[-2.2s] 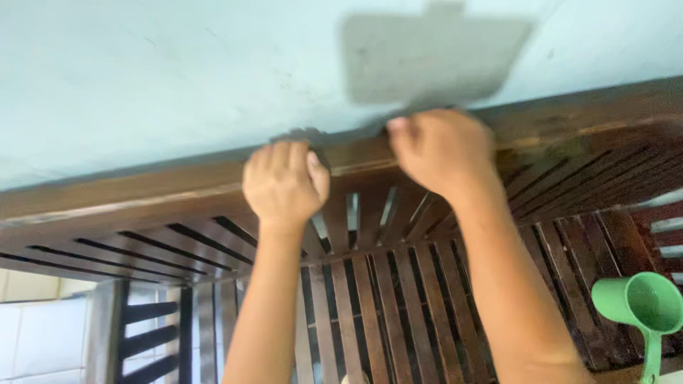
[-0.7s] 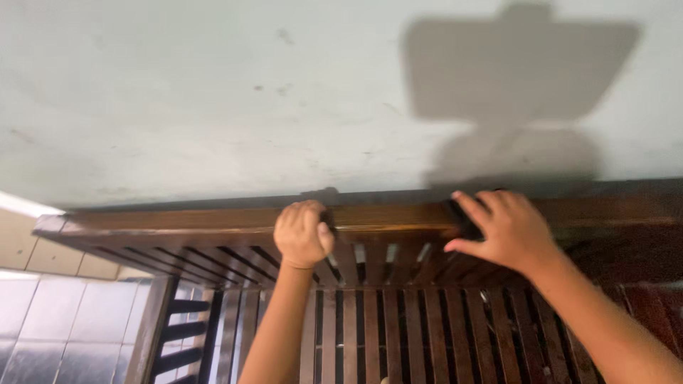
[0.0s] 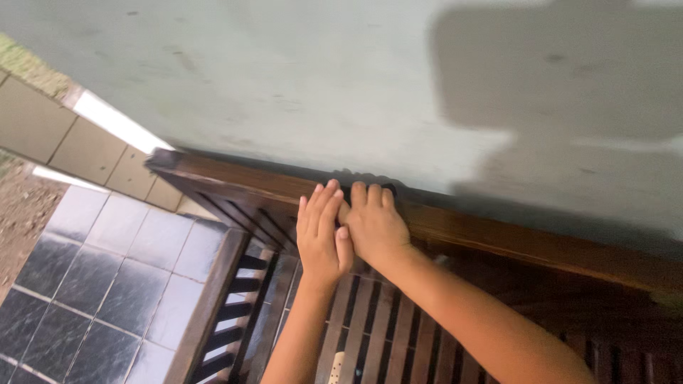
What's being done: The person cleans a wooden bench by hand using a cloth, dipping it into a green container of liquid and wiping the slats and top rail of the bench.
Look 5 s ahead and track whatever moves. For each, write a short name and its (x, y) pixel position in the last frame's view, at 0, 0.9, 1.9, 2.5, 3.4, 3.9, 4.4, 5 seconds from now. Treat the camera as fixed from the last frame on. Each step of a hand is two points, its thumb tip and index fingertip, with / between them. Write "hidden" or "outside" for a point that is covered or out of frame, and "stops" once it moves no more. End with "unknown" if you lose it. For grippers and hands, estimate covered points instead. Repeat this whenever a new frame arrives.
black cleaning cloth: (369, 189) (216, 175) (399, 204) (333, 302) outside (298, 316) (243, 369) (287, 290)
left hand: (337, 226)/(334, 196) (206, 216)/(188, 191) (409, 276)/(364, 234) (294, 341)/(266, 322) outside outside/(224, 380) (218, 376)/(214, 368) (258, 330)/(239, 323)
right hand: (344, 216)/(339, 185) (214, 201)/(194, 176) (406, 248)/(378, 222) (343, 311)/(333, 302) outside (285, 331)/(292, 333) outside (285, 303)/(275, 284)

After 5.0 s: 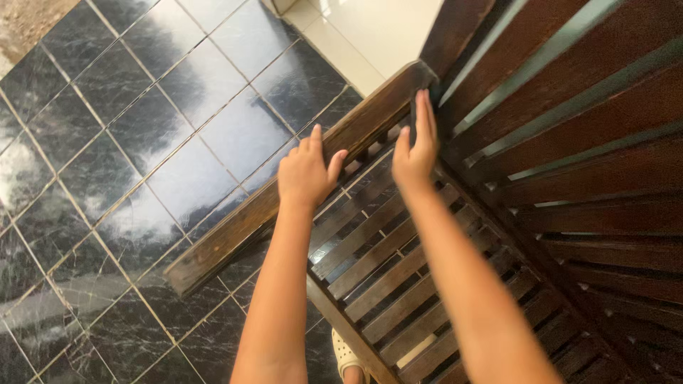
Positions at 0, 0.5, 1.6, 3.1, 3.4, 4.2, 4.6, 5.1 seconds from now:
black cleaning cloth: (418, 115) (320, 109) (282, 158) (425, 38) outside (504, 103) (443, 168) (470, 173)
left hand: (343, 150)/(314, 123) (307, 72)/(276, 52) outside (321, 188)/(299, 169) (321, 190)/(299, 170) (324, 186)/(304, 167) (331, 181)/(315, 161) (389, 198)/(385, 171)
right hand: (400, 133)/(406, 94) (321, 100)/(336, 75) (292, 186)/(277, 170) (410, 63)/(408, 42) (384, 20)/outside (478, 121)/(485, 107) (431, 195)/(429, 173) (431, 189)/(447, 171)

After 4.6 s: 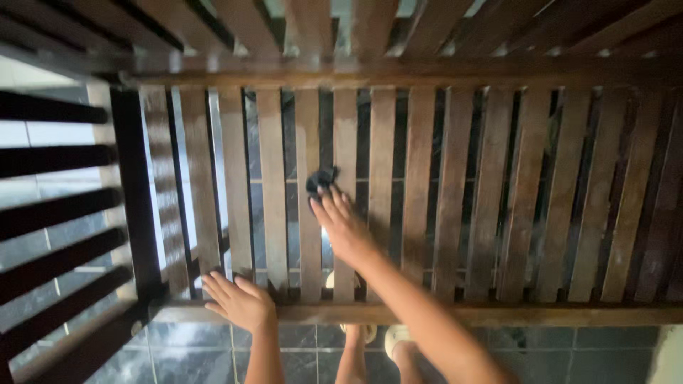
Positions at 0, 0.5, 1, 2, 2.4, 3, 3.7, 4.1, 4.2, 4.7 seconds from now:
black cleaning cloth: (321, 182) (344, 167) (343, 118) (335, 236) (370, 249) (369, 154) (364, 207) (362, 179) (357, 231) (393, 211)
left hand: (240, 279)/(213, 274) (303, 247)/(278, 228) (298, 248)/(275, 228) (295, 240)/(273, 218) (297, 239)/(278, 217) (331, 230)/(323, 205) (332, 229)/(323, 203) (331, 229)/(321, 203) (330, 229)/(320, 203) (363, 197)/(354, 170)
right hand: (334, 213)/(312, 198) (326, 211)/(325, 183) (326, 161)/(324, 131) (324, 284)/(326, 261) (368, 292)/(359, 272) (347, 189)/(351, 158) (346, 243)/(348, 216) (344, 222)/(349, 195) (347, 269)/(347, 250) (380, 240)/(384, 217)

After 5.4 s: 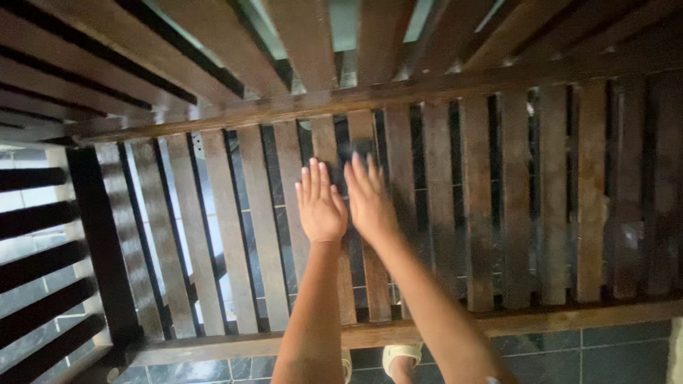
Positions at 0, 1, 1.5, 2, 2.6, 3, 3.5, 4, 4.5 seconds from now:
black cleaning cloth: (360, 154) outside outside outside outside outside hidden hidden hidden
left hand: (333, 187)/(321, 162) outside outside outside outside outside unknown
right hand: (350, 185)/(346, 162) outside outside outside outside outside unknown

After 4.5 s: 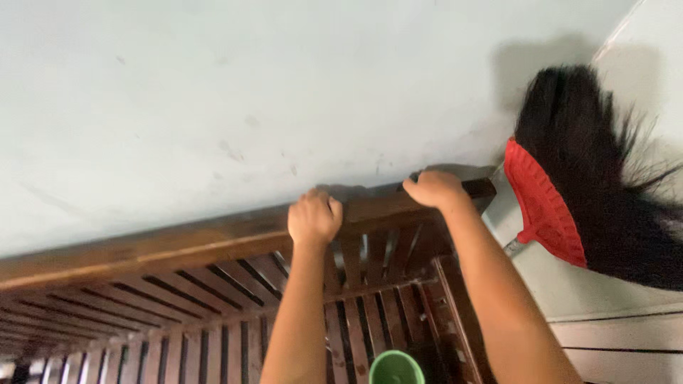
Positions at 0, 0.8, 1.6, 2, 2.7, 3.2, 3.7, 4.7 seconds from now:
black cleaning cloth: (416, 178) (442, 185) (412, 188) (446, 184) (349, 205) (442, 195) (453, 224) (411, 198)
left hand: (330, 200)/(322, 210) (321, 204)/(316, 211) (315, 204)/(312, 214) (315, 207)/(312, 212) (317, 213)/(314, 213) (310, 216)/(310, 220) (308, 221)/(308, 224) (327, 217)/(325, 218)
right hand: (405, 183)/(425, 196) (434, 197)/(439, 184) (409, 215)/(405, 193) (437, 190)/(441, 184) (352, 230)/(345, 213) (423, 224)/(435, 198) (444, 224)/(451, 233) (389, 217)/(411, 208)

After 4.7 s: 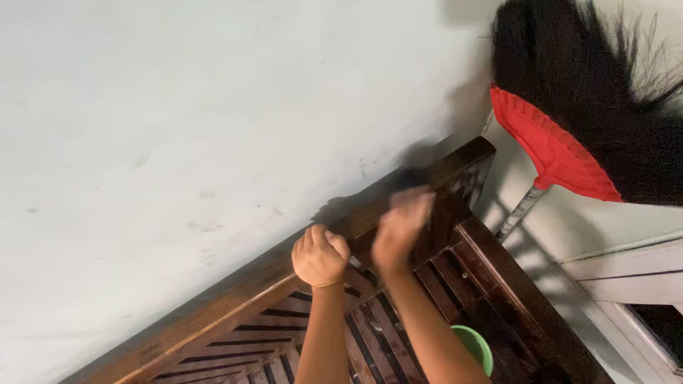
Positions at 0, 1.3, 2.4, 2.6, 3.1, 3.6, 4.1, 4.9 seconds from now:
black cleaning cloth: (409, 181) (337, 205) (342, 222) (308, 242) (244, 261) (304, 239) (417, 182) (395, 189)
left hand: (326, 232)/(325, 232) (326, 219)/(324, 223) (216, 271)/(223, 279) (224, 272)/(231, 280) (228, 272)/(233, 278) (217, 271)/(218, 273) (332, 210)/(317, 205) (335, 210)/(325, 223)
right hand: (391, 210)/(413, 192) (356, 229)/(342, 208) (357, 251)/(328, 208) (325, 274)/(301, 229) (258, 303)/(242, 269) (328, 261)/(302, 222) (435, 208)/(412, 162) (399, 208)/(384, 189)

